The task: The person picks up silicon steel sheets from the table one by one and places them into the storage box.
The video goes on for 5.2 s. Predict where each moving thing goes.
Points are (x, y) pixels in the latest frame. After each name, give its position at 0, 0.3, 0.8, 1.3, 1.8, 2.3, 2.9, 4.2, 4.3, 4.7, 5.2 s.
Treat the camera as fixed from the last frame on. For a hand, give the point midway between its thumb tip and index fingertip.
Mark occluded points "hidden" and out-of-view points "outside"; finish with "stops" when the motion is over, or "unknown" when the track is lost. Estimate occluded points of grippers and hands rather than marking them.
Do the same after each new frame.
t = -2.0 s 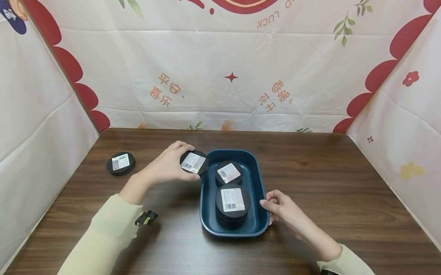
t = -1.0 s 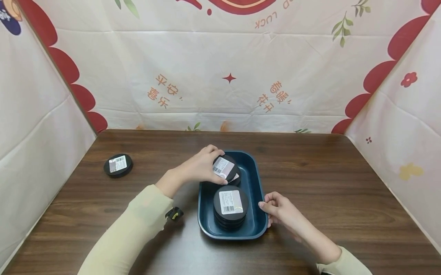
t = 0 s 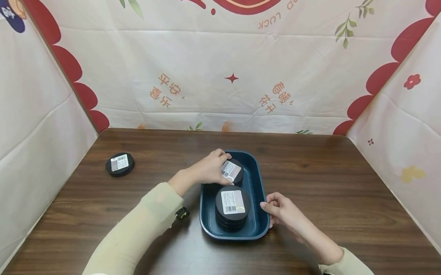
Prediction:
left hand: (239, 170) (239, 170) (239, 171) (237, 168) (233, 162) (224, 160) (208, 158) unknown

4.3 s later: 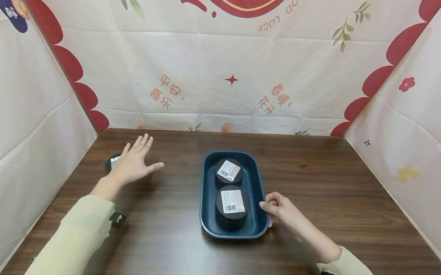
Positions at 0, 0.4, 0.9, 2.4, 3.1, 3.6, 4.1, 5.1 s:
black round silicon steel sheet with barcode label: (114, 163) (114, 163) (114, 163) (124, 165) (142, 160) (160, 158) (177, 161) (220, 163)

